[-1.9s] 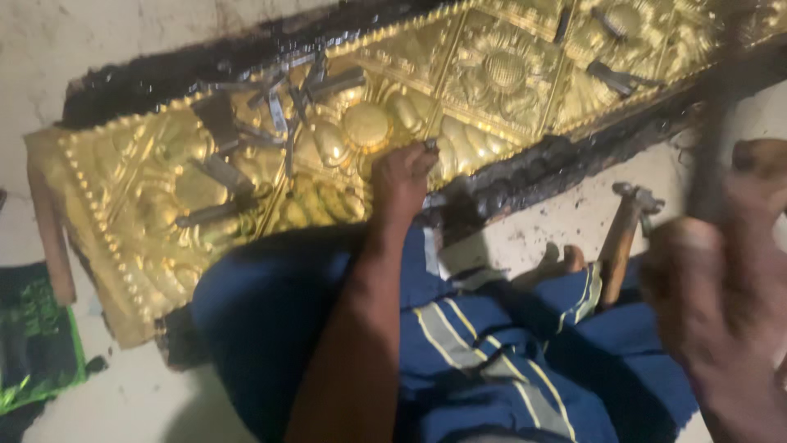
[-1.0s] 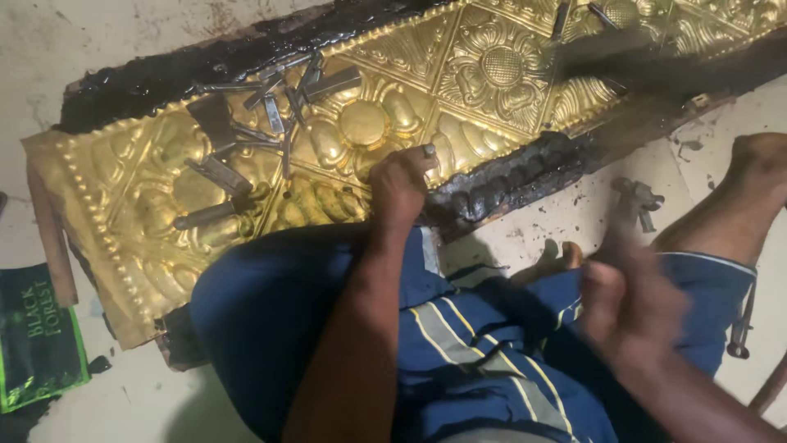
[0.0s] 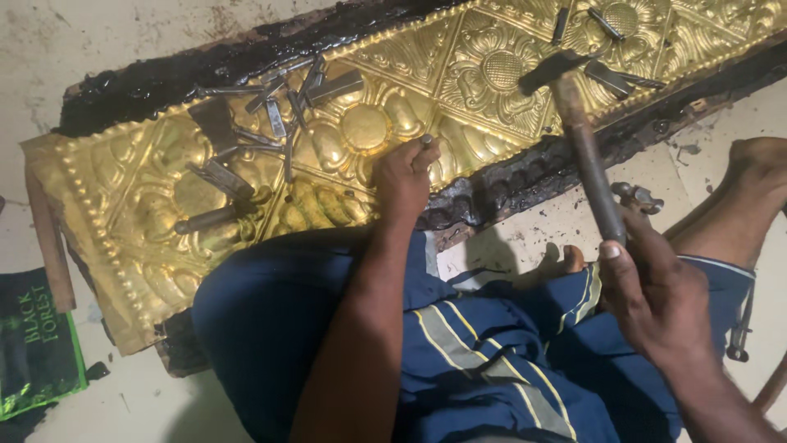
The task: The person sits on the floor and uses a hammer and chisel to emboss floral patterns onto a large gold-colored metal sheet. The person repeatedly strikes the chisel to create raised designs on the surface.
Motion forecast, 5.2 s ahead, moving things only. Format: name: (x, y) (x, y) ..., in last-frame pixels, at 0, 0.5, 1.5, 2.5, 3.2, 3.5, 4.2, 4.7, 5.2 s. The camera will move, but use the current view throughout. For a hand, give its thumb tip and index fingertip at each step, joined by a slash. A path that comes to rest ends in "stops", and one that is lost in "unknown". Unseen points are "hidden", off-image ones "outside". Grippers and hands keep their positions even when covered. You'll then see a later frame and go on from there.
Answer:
wooden-handled chasing hammer: (588, 160) (565, 161) (519, 162) (519, 186) (589, 196) (729, 166) (600, 203) (602, 158) (632, 165)
small steel chisel punch: (424, 145) (429, 150) (428, 148) (450, 145) (435, 148) (430, 151) (415, 121) (439, 132) (441, 138)
left hand: (433, 149)/(431, 142) (432, 154)/(435, 150) (431, 150)/(430, 148) (451, 148)/(455, 151) (442, 151)/(437, 146) (434, 159)/(434, 155) (435, 131)/(431, 124) (445, 141)/(444, 131) (444, 145)/(444, 135)
right hand: (610, 251)/(615, 214) (601, 245)/(606, 207) (564, 268)/(569, 193) (562, 261)/(565, 229) (595, 282)/(601, 256) (678, 257)/(696, 216) (600, 285)/(605, 254) (626, 256)/(632, 207) (543, 239)/(548, 207)

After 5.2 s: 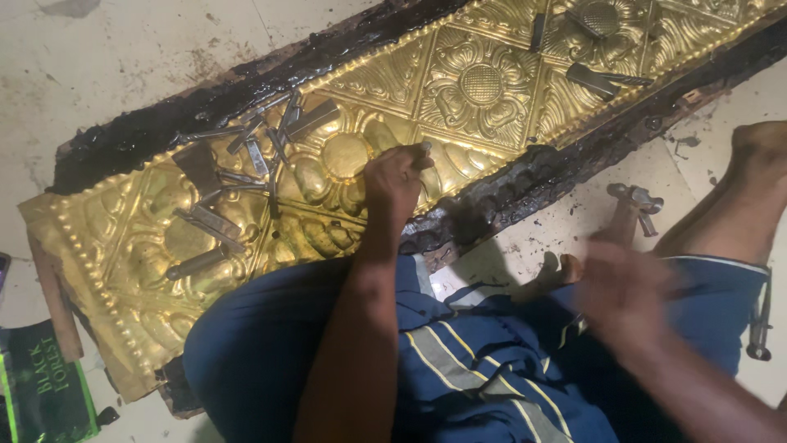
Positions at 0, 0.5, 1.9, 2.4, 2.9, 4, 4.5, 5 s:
wooden-handled chasing hammer: (611, 160) (492, 190) (566, 144) (642, 126) (546, 189) (584, 141) (510, 169) (559, 156)
left hand: (427, 158)/(426, 148) (415, 159)/(421, 149) (416, 157)/(417, 151) (415, 163)/(413, 160) (418, 168)/(420, 159) (419, 154)/(422, 141) (420, 157)/(426, 145) (414, 157)/(429, 152)
right hand: (531, 241)/(534, 210) (545, 235)/(554, 192) (592, 232)/(594, 201) (624, 237)/(633, 192) (563, 241)/(566, 197) (610, 233)/(615, 191) (548, 229)/(552, 186) (582, 221)/(589, 198)

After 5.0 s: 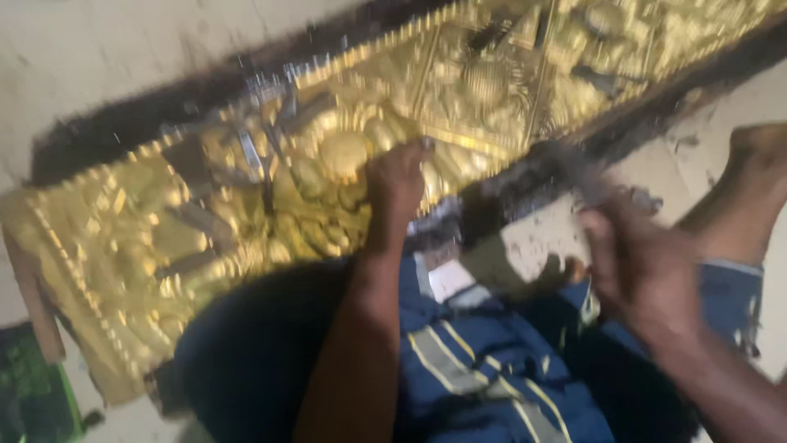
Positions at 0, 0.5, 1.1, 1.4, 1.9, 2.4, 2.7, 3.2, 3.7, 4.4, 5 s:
wooden-handled chasing hammer: (566, 158) (616, 149) (622, 177) (674, 179) (653, 191) (598, 233) (615, 228) (587, 227) (567, 202) (539, 168) (612, 173)
small steel chisel punch: (424, 146) (415, 137) (431, 144) (433, 147) (444, 146) (387, 111) (397, 107) (457, 122) (462, 135) (460, 131) (458, 120)
left hand: (413, 155)/(429, 149) (423, 139)/(423, 135) (428, 158)/(433, 145) (428, 154)/(437, 149) (425, 150)/(439, 150) (404, 117)/(406, 107) (415, 120)/(416, 105) (455, 134)/(458, 117) (454, 145)/(460, 133) (456, 138)/(461, 126) (453, 126)/(461, 121)
right hand: (588, 225)/(595, 201) (600, 254)/(624, 209) (559, 265)/(558, 247) (646, 272)/(645, 243) (603, 258)/(640, 217) (592, 302)/(593, 280) (605, 308)/(614, 276) (595, 303)/(598, 278) (697, 264)/(707, 229) (564, 242)/(572, 213) (616, 261)/(629, 218)

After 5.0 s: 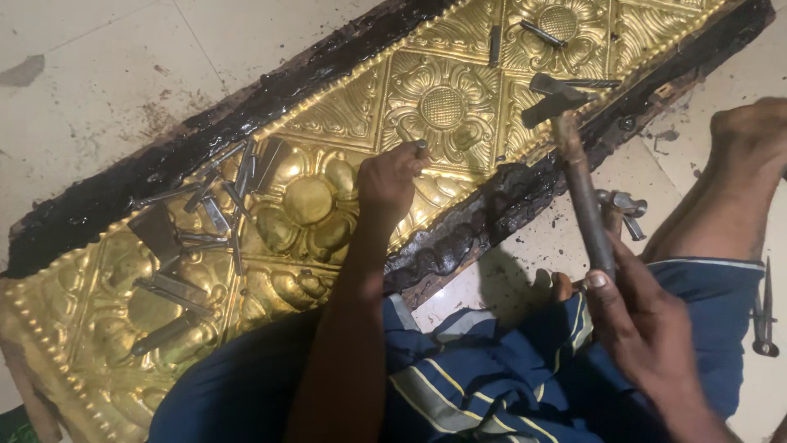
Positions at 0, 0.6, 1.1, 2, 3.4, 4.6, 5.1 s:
wooden-handled chasing hammer: (580, 185) (546, 193) (520, 199) (512, 179) hidden (534, 198) (568, 185)
small steel chisel punch: (421, 149) (427, 149) (425, 151) (421, 163) (430, 152) (430, 147) (438, 144)
left hand: (417, 155)/(425, 149) (415, 155)/(414, 144) (423, 162)/(425, 151) (415, 166)/(422, 154) (424, 163)/(432, 155) (431, 156)/(432, 147) (434, 152)/(418, 151)
right hand: (597, 277)/(606, 229) (589, 272)/(575, 266) (553, 259)/(547, 221) (555, 241)/(562, 206) (622, 241)/(612, 217) (579, 203)/(579, 188) (581, 234)/(587, 216)

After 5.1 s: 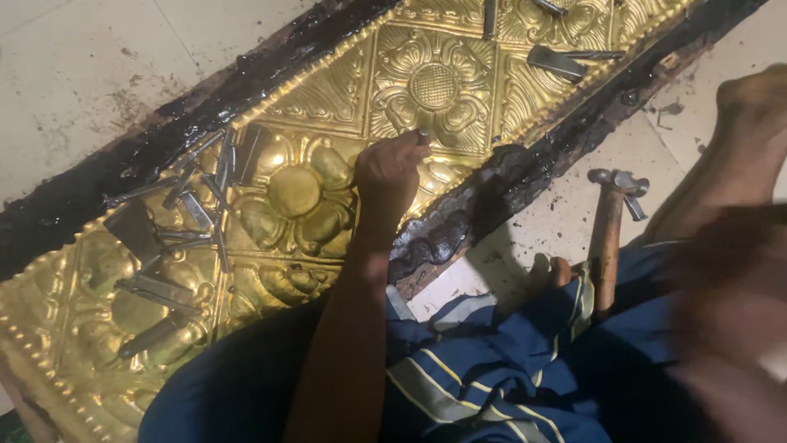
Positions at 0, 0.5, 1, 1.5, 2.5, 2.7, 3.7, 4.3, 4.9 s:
wooden-handled chasing hammer: (556, 176) (592, 161) (508, 182) (606, 187) (542, 191) (532, 192) (600, 193) (511, 183) (551, 192)
small steel chisel punch: (422, 138) (427, 140) (428, 150) (373, 97) (453, 153) (447, 152) (437, 153) stops
left hand: (418, 146)/(401, 145) (423, 151)/(413, 145) (419, 155)/(427, 155) (384, 119)/(388, 104) (444, 167)/(448, 169) (440, 165)/(437, 166) (436, 161)/(436, 145) (435, 163)/(439, 154) (436, 155)/(436, 153)
right hand: (570, 227)/(576, 208) (585, 226)/(594, 248) (561, 258)/(562, 238) (608, 281)/(611, 258) (654, 217)/(666, 189) (588, 246)/(595, 219) (626, 278)/(631, 245) (623, 202)/(623, 171) (589, 256)/(598, 224)

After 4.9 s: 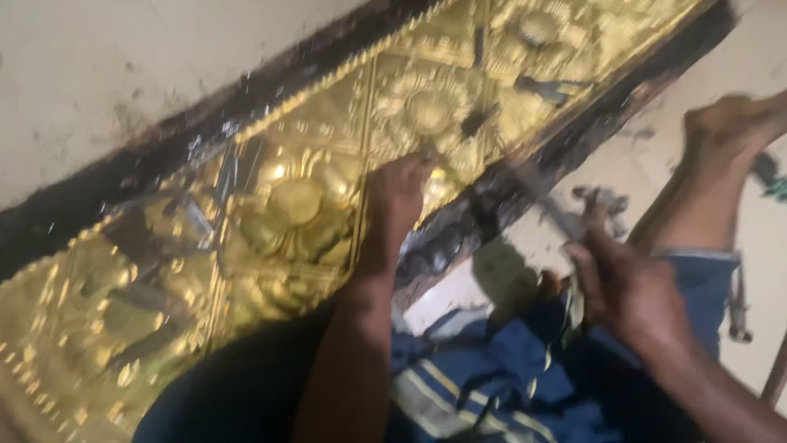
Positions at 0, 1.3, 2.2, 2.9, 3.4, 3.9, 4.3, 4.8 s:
wooden-handled chasing hammer: (539, 191) (618, 178) (555, 203) (546, 198) (540, 195) (611, 202) (566, 216) (526, 220)
small steel chisel punch: (428, 156) (414, 131) (444, 163) (450, 154) (450, 164) (408, 117) (420, 156) (427, 162)
left hand: (427, 156)/(427, 155) (430, 143)/(435, 142) (432, 164)/(450, 163) (439, 159)/(449, 162) (445, 166)/(452, 166) (424, 142)/(431, 131) (422, 172)/(422, 167) (428, 170)/(429, 158)
right hand: (575, 252)/(583, 222) (613, 272)/(630, 243) (595, 262)/(603, 238) (661, 249)/(618, 248) (577, 265)/(582, 247) (609, 288)/(623, 263) (597, 308)/(594, 279) (546, 273)/(549, 239)

